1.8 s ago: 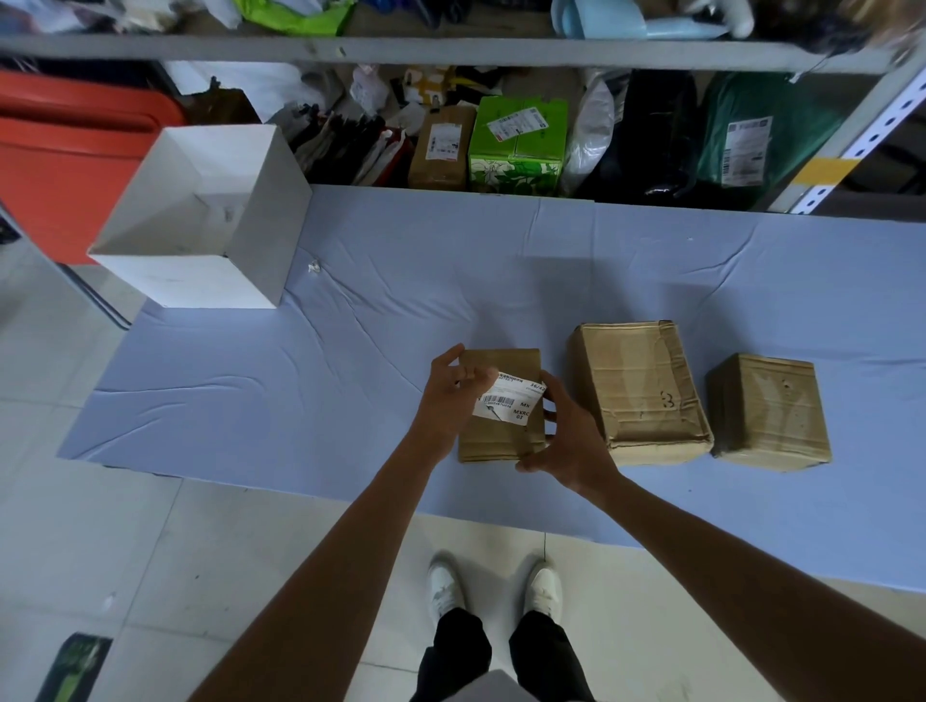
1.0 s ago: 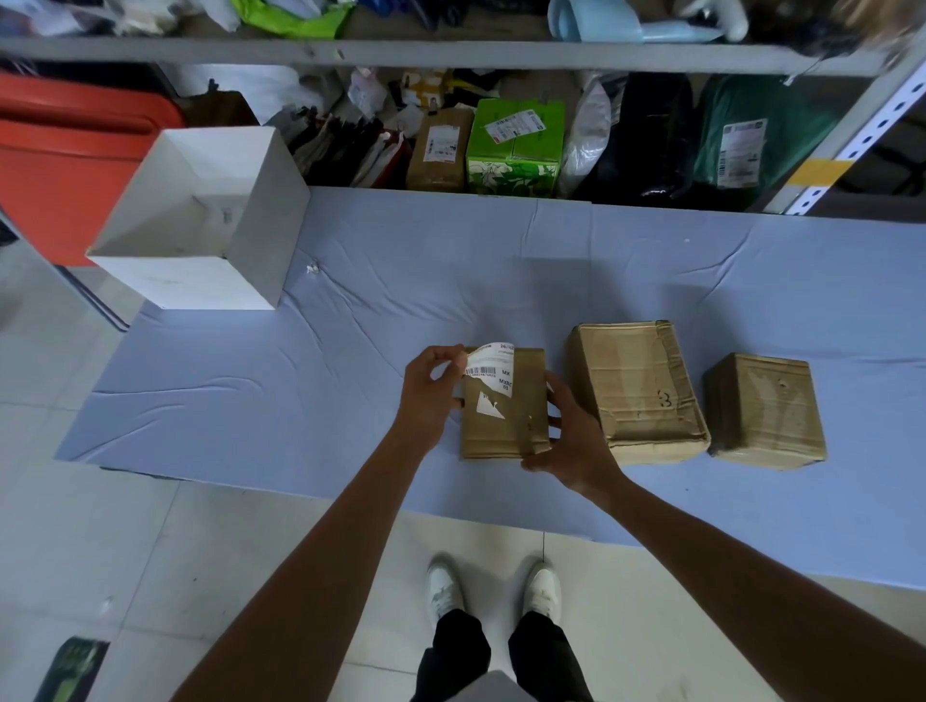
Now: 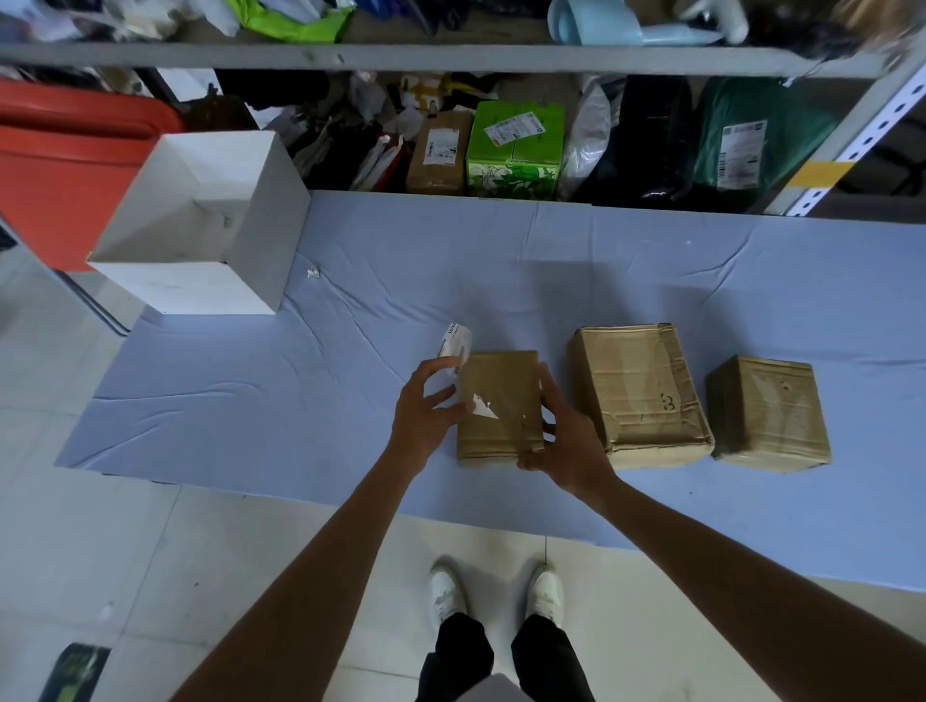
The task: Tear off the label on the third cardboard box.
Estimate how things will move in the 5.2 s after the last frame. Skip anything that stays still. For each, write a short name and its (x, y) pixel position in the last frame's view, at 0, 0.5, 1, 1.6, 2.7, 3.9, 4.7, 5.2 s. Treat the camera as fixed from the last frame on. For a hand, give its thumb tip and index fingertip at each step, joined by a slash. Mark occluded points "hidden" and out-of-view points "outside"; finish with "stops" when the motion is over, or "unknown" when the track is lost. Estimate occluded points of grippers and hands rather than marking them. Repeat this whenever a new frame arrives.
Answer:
white shipping label: (456, 346) (445, 338) (443, 356) stops
left hand: (478, 402)/(461, 364) (477, 403)/(451, 362) (477, 423)/(466, 393) (475, 415)/(471, 397) (473, 414)/(469, 395) (473, 417)/(470, 396) (475, 419)/(464, 394) (465, 391)/(469, 392)
right hand: (509, 458)/(538, 371) (506, 461)/(534, 375) (504, 459)/(533, 376) (503, 462)/(531, 379) (501, 456)/(526, 378) (502, 459)/(521, 378) stops

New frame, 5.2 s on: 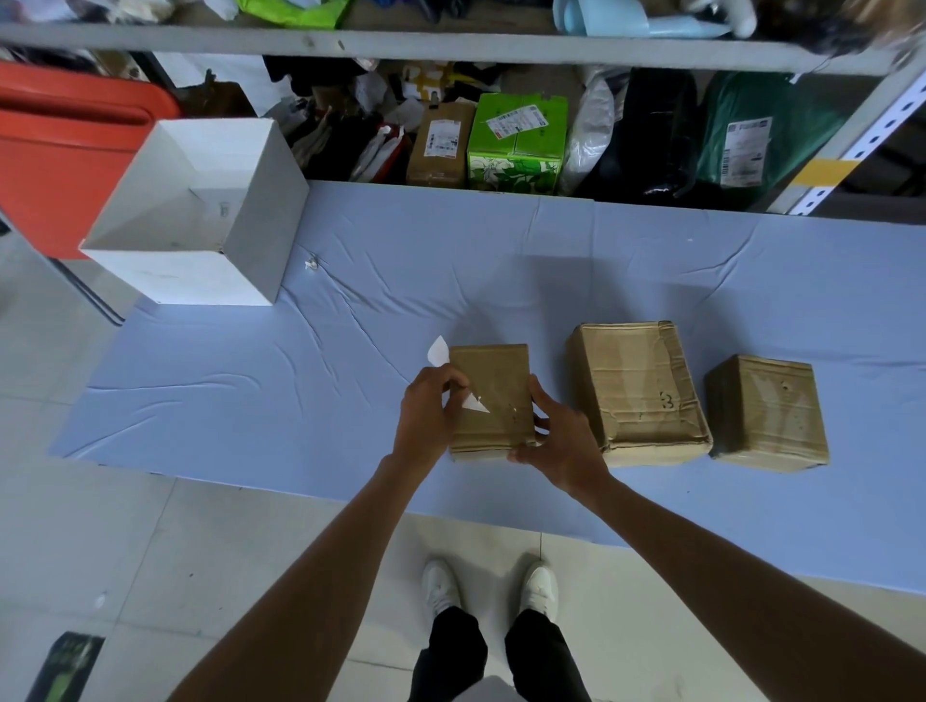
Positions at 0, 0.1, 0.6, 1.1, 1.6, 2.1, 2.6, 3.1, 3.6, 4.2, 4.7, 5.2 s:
left hand: (463, 386)/(467, 388) (465, 387)/(467, 389) (450, 394)/(461, 388) (456, 389)/(463, 391) (456, 393)/(459, 388) (472, 405)/(464, 387) (468, 408)/(467, 407) (473, 405)/(468, 395) (472, 403)/(467, 396) (469, 412)/(461, 409) (474, 404)/(468, 394) (465, 401)/(464, 401)
right hand: (499, 454)/(516, 375) (499, 453)/(516, 375) (499, 454)/(520, 372) (497, 453)/(519, 373) (498, 450)/(518, 371) (499, 451)/(520, 373) (502, 456)/(524, 371) (503, 464)/(532, 380) stops

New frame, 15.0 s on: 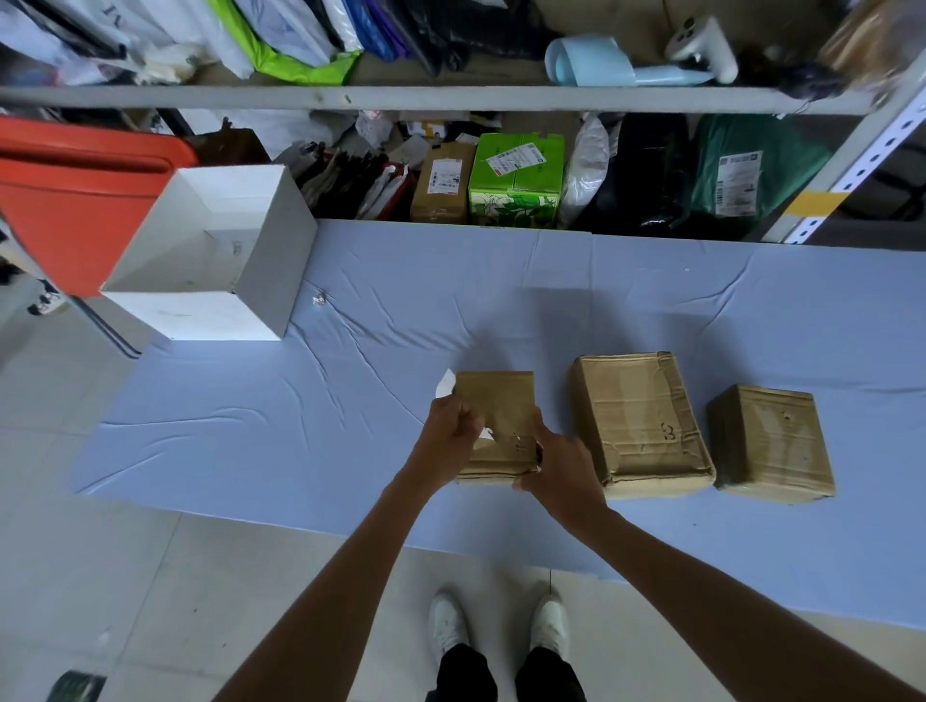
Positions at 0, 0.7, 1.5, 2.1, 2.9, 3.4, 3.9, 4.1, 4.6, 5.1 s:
white shipping label: (446, 384) (445, 381) (447, 379) (452, 387) (450, 369) (455, 358) (453, 362) (464, 364) stops
left hand: (478, 418)/(470, 429) (479, 414)/(470, 431) (474, 400)/(474, 413) (457, 392)/(455, 407) (449, 379)/(448, 384) (445, 363)/(442, 372) (437, 362)/(428, 370) (442, 365)/(435, 372) (448, 368)/(440, 375) (437, 366)/(430, 378)
right hand: (506, 476)/(527, 401) (507, 473)/(525, 400) (510, 475)/(528, 400) (512, 474)/(530, 400) (509, 462)/(525, 408) (505, 444)/(515, 403) (467, 441)/(515, 352) (460, 447)/(507, 367) (464, 451)/(506, 379) (470, 433)/(509, 380)

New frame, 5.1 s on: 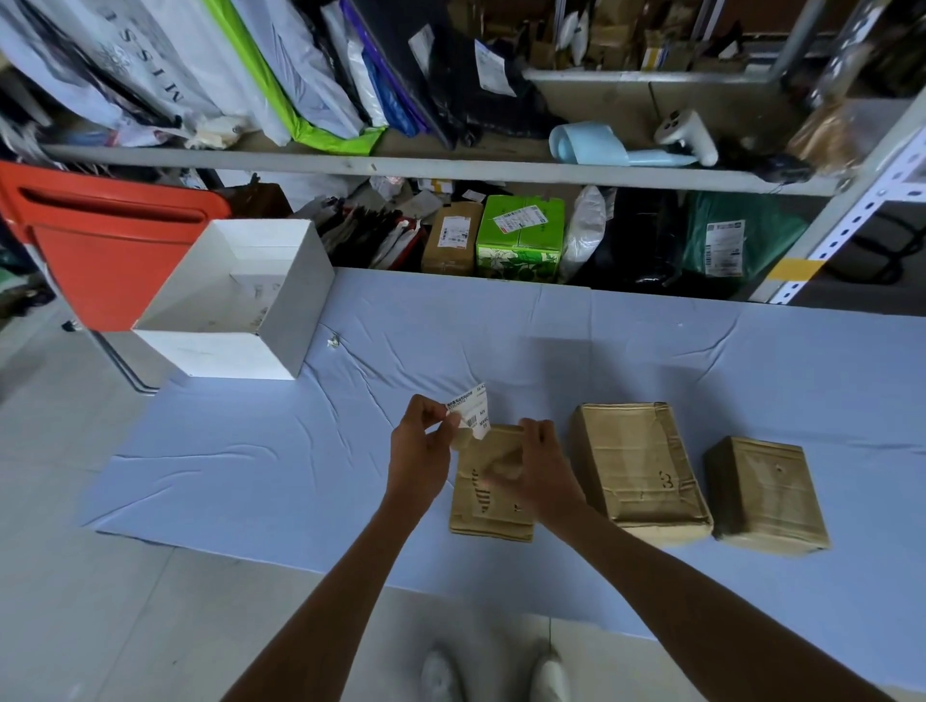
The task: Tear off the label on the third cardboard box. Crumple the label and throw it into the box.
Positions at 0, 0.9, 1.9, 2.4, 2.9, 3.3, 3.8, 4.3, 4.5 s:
white shipping label: (470, 411) (489, 408) (485, 419) (493, 413) (465, 418) (448, 403) (381, 397) (288, 359) (268, 349)
left hand: (449, 410)/(443, 421) (462, 404)/(454, 406) (483, 410)/(492, 414) (486, 411)/(497, 415) (448, 418)/(467, 419) (438, 421)/(439, 413) (377, 414)/(383, 406) (275, 353)/(284, 357) (267, 354)/(267, 354)
right hand: (478, 475)/(514, 425) (514, 437)/(524, 384) (491, 426)/(485, 423) (502, 420)/(492, 416) (461, 420)/(466, 411) (449, 414)/(447, 398) (375, 397)/(380, 387) (297, 346)/(285, 344) (279, 340)/(264, 341)

